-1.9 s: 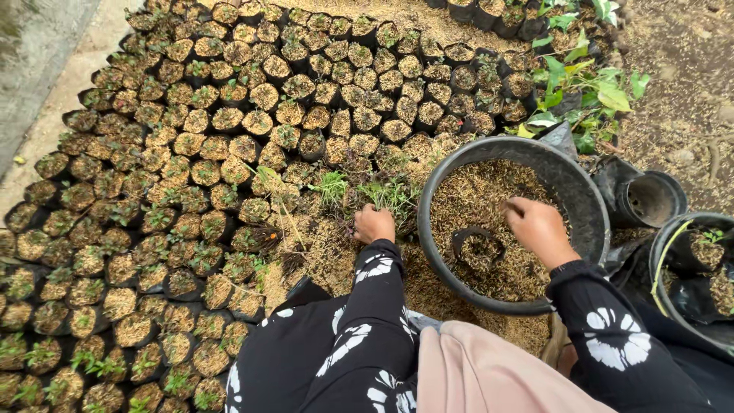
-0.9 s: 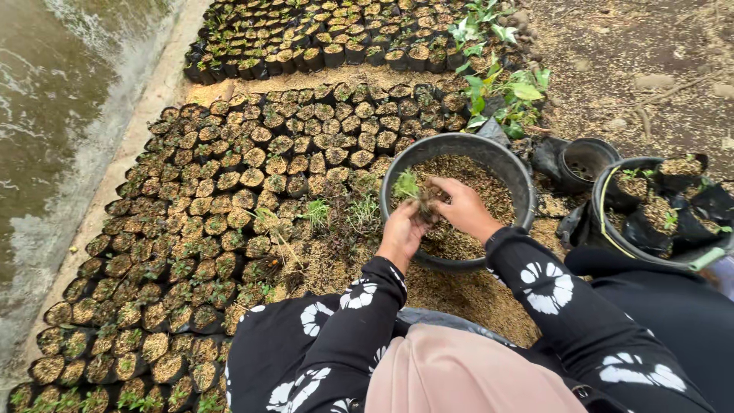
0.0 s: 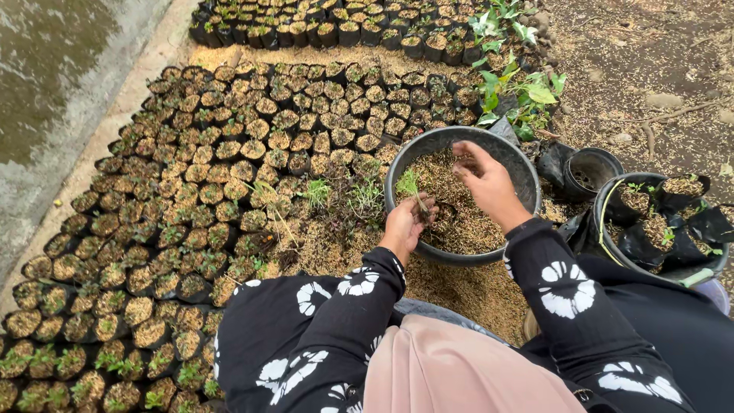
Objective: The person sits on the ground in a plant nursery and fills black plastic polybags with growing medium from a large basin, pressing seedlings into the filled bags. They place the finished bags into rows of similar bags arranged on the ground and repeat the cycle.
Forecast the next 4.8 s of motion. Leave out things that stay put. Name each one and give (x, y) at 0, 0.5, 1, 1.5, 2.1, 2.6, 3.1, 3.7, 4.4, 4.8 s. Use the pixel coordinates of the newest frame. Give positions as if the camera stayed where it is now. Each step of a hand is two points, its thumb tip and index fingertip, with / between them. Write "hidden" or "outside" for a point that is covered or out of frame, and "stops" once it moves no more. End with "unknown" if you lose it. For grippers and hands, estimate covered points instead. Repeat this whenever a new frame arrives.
clump of green seedlings: (412, 192) (424, 186) (417, 187) (418, 190) (412, 191) (409, 192) (401, 172) (371, 184) (366, 193) (366, 193)
single small green seedling: hidden hidden hidden (431, 174) (425, 175) (425, 176) (447, 182) (438, 201) stops
left hand: (411, 198)/(425, 195) (428, 198)/(437, 191) (430, 199)/(433, 196) (432, 201)/(436, 199) (432, 198)/(437, 195) (431, 199)/(433, 198) (400, 189)/(403, 188) (379, 189)/(361, 184) (443, 215)/(428, 198) (449, 226)/(444, 215)
right hand: (459, 171)/(455, 152) (441, 207)/(440, 203) (445, 205)/(443, 204) (445, 204)/(443, 202) (442, 206)/(443, 200) (445, 204)/(442, 204) (462, 200)/(462, 197) (445, 213)/(445, 208) (447, 213)/(445, 208) (451, 213)/(449, 206)

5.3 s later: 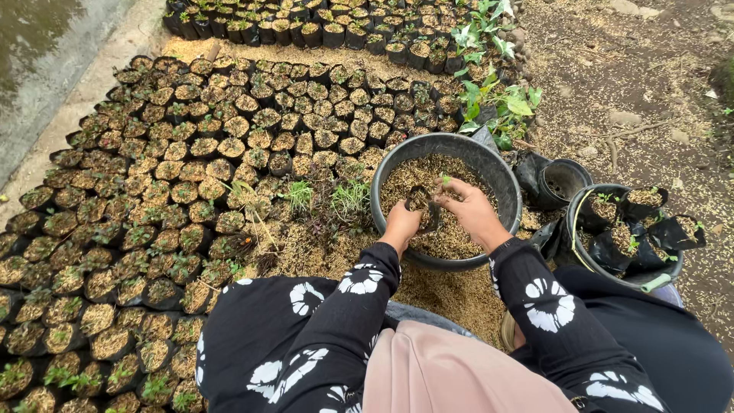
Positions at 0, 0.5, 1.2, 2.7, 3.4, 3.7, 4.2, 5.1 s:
single small green seedling: (445, 180) (431, 194) (422, 203) (405, 188) (417, 190) (427, 193) (428, 198) (429, 205)
black plastic polybag: (422, 211) (423, 204) (428, 210) (407, 190) (415, 194) (423, 199) stops
left hand: (419, 212)/(415, 205) (415, 213)/(407, 198) (420, 214)/(413, 198) (387, 180)/(396, 183) (391, 185)/(404, 185) (397, 186)/(410, 190) (398, 186)/(409, 191) (398, 184)/(405, 180)
right hand: (435, 200)/(433, 193) (431, 209)/(434, 200) (434, 220)/(436, 203) (437, 207)/(433, 191) (450, 203)/(448, 190) (437, 188)/(435, 173) (424, 192)/(417, 184) (452, 223)/(442, 218)

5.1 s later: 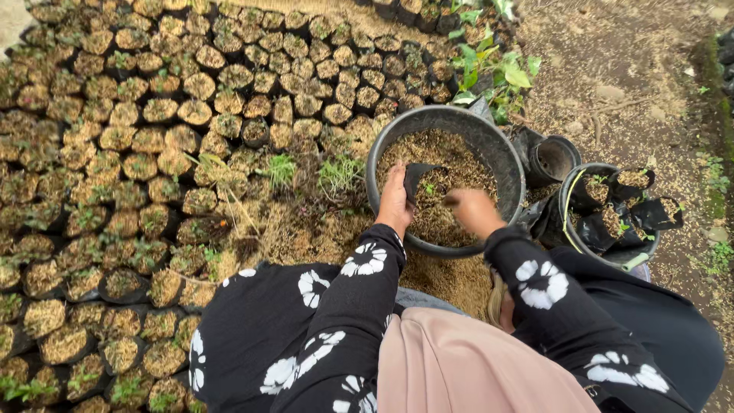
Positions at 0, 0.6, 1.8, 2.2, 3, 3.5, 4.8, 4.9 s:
single small green seedling: (430, 188) (419, 192) hidden (418, 150) (429, 165) (420, 162) (429, 167) (429, 167)
black plastic polybag: (423, 186) (417, 189) (418, 184) (419, 165) (417, 171) stops
right hand: (454, 208)/(443, 201) (446, 213)/(440, 204) (444, 190)/(435, 173) (457, 161)/(449, 151) (455, 178)/(447, 171) (454, 173)/(449, 164) (447, 176)/(441, 159) (451, 168)/(447, 151)

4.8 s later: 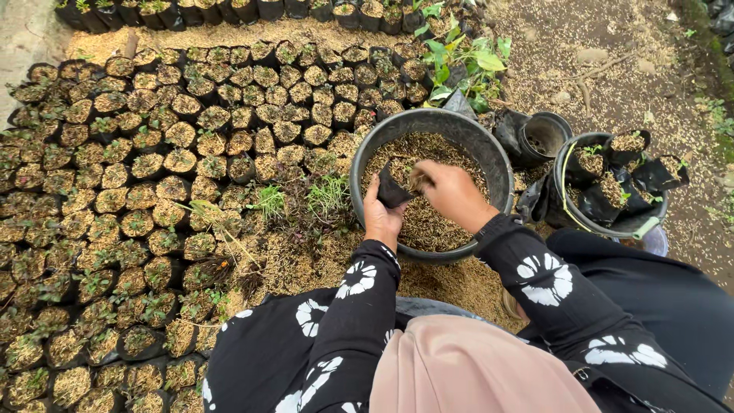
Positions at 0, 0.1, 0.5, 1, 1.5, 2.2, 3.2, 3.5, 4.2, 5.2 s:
single small green seedling: (411, 174) (412, 174) (405, 175) (412, 168) (411, 172) (416, 172) (442, 164) (579, 140) (706, 357) (634, 316)
black plastic polybag: (397, 186) (398, 185) (397, 185) (408, 176) (410, 184) (415, 184) (432, 177) (540, 156) (683, 354) (633, 325)
left hand: (375, 176)/(382, 174) (376, 177)/(384, 173) (374, 176)/(386, 173) (383, 169)/(399, 166) (387, 173)/(402, 171) (392, 175)/(406, 174) (412, 174)/(419, 162) (424, 169)/(435, 158) (392, 199)/(406, 200) (368, 199)/(370, 194)
right hand: (426, 184)/(418, 168) (428, 175)/(421, 159) (431, 173)/(418, 159) (438, 173)/(425, 148) (440, 172)/(426, 160) (435, 167)/(421, 156) (426, 197)/(448, 141) (549, 182)/(584, 118) (665, 347)/(722, 354) (674, 325)/(701, 316)

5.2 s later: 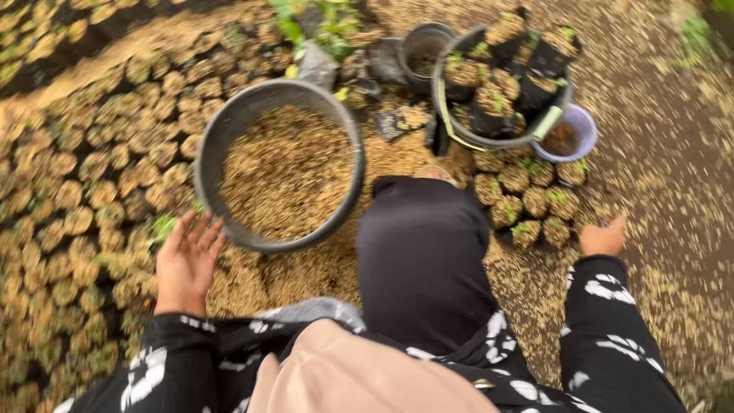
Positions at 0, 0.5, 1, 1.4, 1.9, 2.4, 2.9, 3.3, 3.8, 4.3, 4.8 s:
black plastic polybag: hidden hidden hidden hidden hidden (210, 349) (215, 334) (187, 314) (167, 297) (112, 291) (145, 170)
flat folded black polybags: hidden hidden hidden hidden hidden (188, 343) (204, 329) (185, 304) (161, 281) (137, 307) (140, 301)
left hand: (175, 222)/(194, 211) (102, 221)/(114, 213) (12, 238)/(26, 227) (39, 220)/(53, 218) (133, 303)/(138, 300) (211, 357)/(187, 369) (222, 332)/(211, 348) (194, 317)/(180, 323) (161, 306)/(162, 308) (87, 304)/(103, 293) (116, 172)/(131, 163)
right hand: (595, 222)/(622, 202) (409, 78)/(404, 69) (261, 159)/(270, 132) (260, 229)/(249, 203) (313, 195)/(304, 174) (284, 159)/(293, 141) (308, 202)/(313, 163) (307, 202)/(311, 168) (302, 197)/(311, 161) (303, 210)/(297, 193) (170, 149)/(149, 128)

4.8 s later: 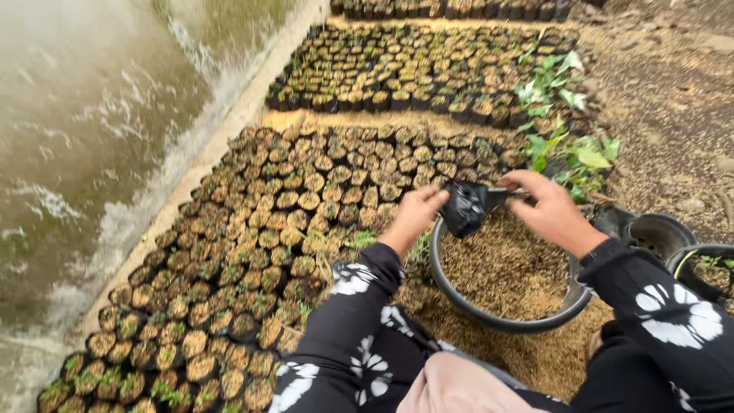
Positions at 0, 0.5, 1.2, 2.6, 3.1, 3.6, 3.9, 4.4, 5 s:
black plastic polybag: (468, 206) (492, 250) (485, 257) (467, 254) (459, 253) (457, 257) (453, 252) (457, 242) (470, 263)
left hand: (443, 197)/(445, 196) (476, 232)/(479, 236) (467, 247)/(467, 242) (446, 246)/(455, 244) (439, 246)/(445, 238) (440, 256)/(453, 250) (435, 248)/(444, 239) (440, 239)/(446, 226) (457, 260)/(462, 252)
right hand: (512, 206)/(506, 187) (511, 255)/(506, 241) (516, 270)/(507, 263) (526, 244)/(529, 245) (533, 240)/(524, 231) (538, 248)/(538, 239) (516, 255)/(515, 247) (481, 287)/(484, 262) (512, 238)/(507, 228)

